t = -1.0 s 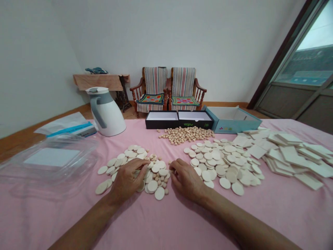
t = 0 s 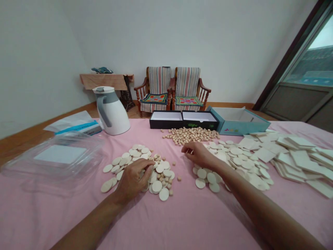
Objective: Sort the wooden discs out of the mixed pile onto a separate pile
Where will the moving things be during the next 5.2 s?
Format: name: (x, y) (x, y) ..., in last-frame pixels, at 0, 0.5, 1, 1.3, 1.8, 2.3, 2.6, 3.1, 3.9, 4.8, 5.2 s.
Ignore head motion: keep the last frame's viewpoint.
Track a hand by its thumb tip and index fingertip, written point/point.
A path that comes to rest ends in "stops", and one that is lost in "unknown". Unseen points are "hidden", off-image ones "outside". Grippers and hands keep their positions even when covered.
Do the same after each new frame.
small wooden bead: (174, 165) (190, 145) hidden hidden hidden hidden hidden hidden hidden hidden hidden
small wooden bead: (179, 179) (179, 179) (179, 179) (178, 171) hidden hidden hidden hidden hidden hidden hidden
round wooden disc: (168, 173) (168, 173) (168, 173) (168, 173) (168, 173) (167, 166) (197, 156) hidden hidden hidden hidden
left hand: (152, 167)/(156, 165) (152, 167)/(156, 165) (152, 167)/(156, 164) (151, 166)/(155, 164) (145, 162)/(150, 158) (145, 162)/(149, 159) (145, 162)/(149, 159) (143, 160)/(146, 158) (146, 162)/(150, 160) (156, 171)/(160, 166) (165, 172)/(170, 169)
right hand: (188, 154)/(183, 154) (196, 148)/(190, 147) (185, 166)/(181, 166) (183, 172)/(179, 175) (174, 164)/(165, 163) (169, 167)/(163, 166) (204, 153)/(199, 153) (176, 181)/(166, 178) (185, 178)/(177, 173) (183, 172)/(177, 170) (189, 167)/(187, 170)

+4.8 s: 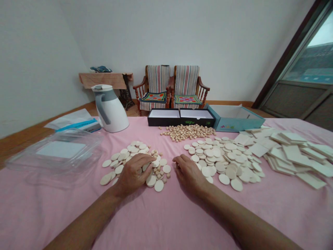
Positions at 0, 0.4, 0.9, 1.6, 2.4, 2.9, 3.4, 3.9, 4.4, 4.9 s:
small wooden bead: hidden (173, 165) (176, 164) (167, 135) hidden hidden hidden hidden hidden hidden
left hand: (152, 164)/(157, 161) (161, 165)/(165, 163) (174, 167)/(177, 169) (166, 139)/(168, 139) (167, 133)/(170, 132) (151, 146)/(154, 146) (160, 137)/(162, 136) (155, 151)/(159, 150) (161, 141)/(162, 141) (155, 145)/(158, 145)
right hand: (178, 166)/(173, 164) (185, 162)/(183, 164) (191, 153)/(192, 147) (192, 152)/(193, 152) stops

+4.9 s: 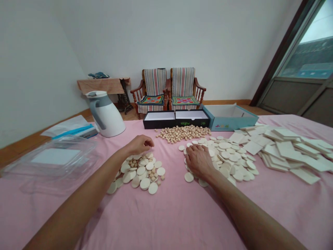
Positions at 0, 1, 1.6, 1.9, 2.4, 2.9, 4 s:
left hand: (150, 148)/(153, 147) (155, 151)/(155, 151) (161, 137)/(162, 137) (158, 147)/(158, 148) (150, 160)/(154, 159) (161, 139)/(164, 138) (148, 170)/(155, 169)

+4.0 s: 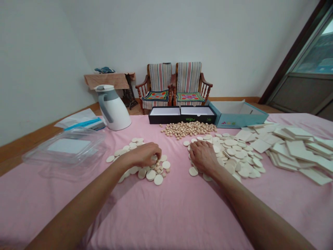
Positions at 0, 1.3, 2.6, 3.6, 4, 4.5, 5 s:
left hand: (153, 162)/(160, 162) (164, 146)/(169, 146) (169, 140)/(171, 139) (168, 170)/(170, 172) (170, 133)/(172, 130) (156, 171)/(162, 170) (166, 143)/(169, 142)

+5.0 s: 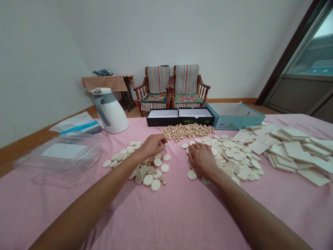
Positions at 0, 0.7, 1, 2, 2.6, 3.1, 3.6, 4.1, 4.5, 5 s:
round wooden disc: (166, 158) (169, 156) (185, 145) hidden hidden hidden hidden hidden hidden hidden
round wooden disc: hidden hidden hidden hidden (154, 151) (186, 160) (186, 160) (186, 160) hidden hidden
left hand: (164, 146)/(167, 145) (168, 159)/(169, 156) (182, 147)/(186, 143) (174, 151)/(176, 146) (152, 154)/(155, 152) (168, 156)/(169, 156) (159, 159)/(164, 160) (144, 147)/(147, 145) (138, 146)/(137, 142) (153, 151)/(151, 144)
right hand: (189, 153)/(190, 153) (193, 143)/(195, 141) (198, 139)/(198, 137) (191, 144)/(191, 144) (191, 146)/(192, 148) (192, 146)/(192, 148) (193, 146)/(192, 146) (187, 151)/(186, 151) (184, 154)/(183, 154) (184, 153)/(184, 155)

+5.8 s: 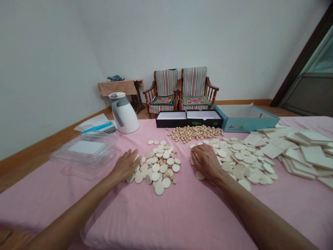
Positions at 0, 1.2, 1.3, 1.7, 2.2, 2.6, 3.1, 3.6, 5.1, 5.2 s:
mixed pile of wooden discs and beads: (156, 166) (164, 168) stops
round wooden disc: hidden (123, 159) (123, 159) (127, 170) (127, 170) (146, 161) (149, 159) hidden hidden hidden
round wooden disc: hidden hidden hidden (133, 174) (133, 174) (134, 174) (136, 174) (170, 142) hidden hidden
left hand: (140, 158)/(137, 151) (166, 141)/(168, 141) (168, 143)/(170, 143) (142, 166)/(145, 148) (129, 178)/(132, 161) (149, 168)/(153, 161) (138, 174)/(140, 165) (171, 141)/(174, 141) (168, 156)/(170, 149) (168, 155)/(170, 149)
right hand: (193, 153)/(193, 156) (193, 153)/(193, 157) (193, 153)/(193, 157) (192, 154)/(193, 157) (192, 156)/(193, 160) (192, 156)/(193, 160) (189, 160)/(188, 162) (190, 158)/(186, 158) (183, 152)/(179, 153) (184, 151)/(180, 152)

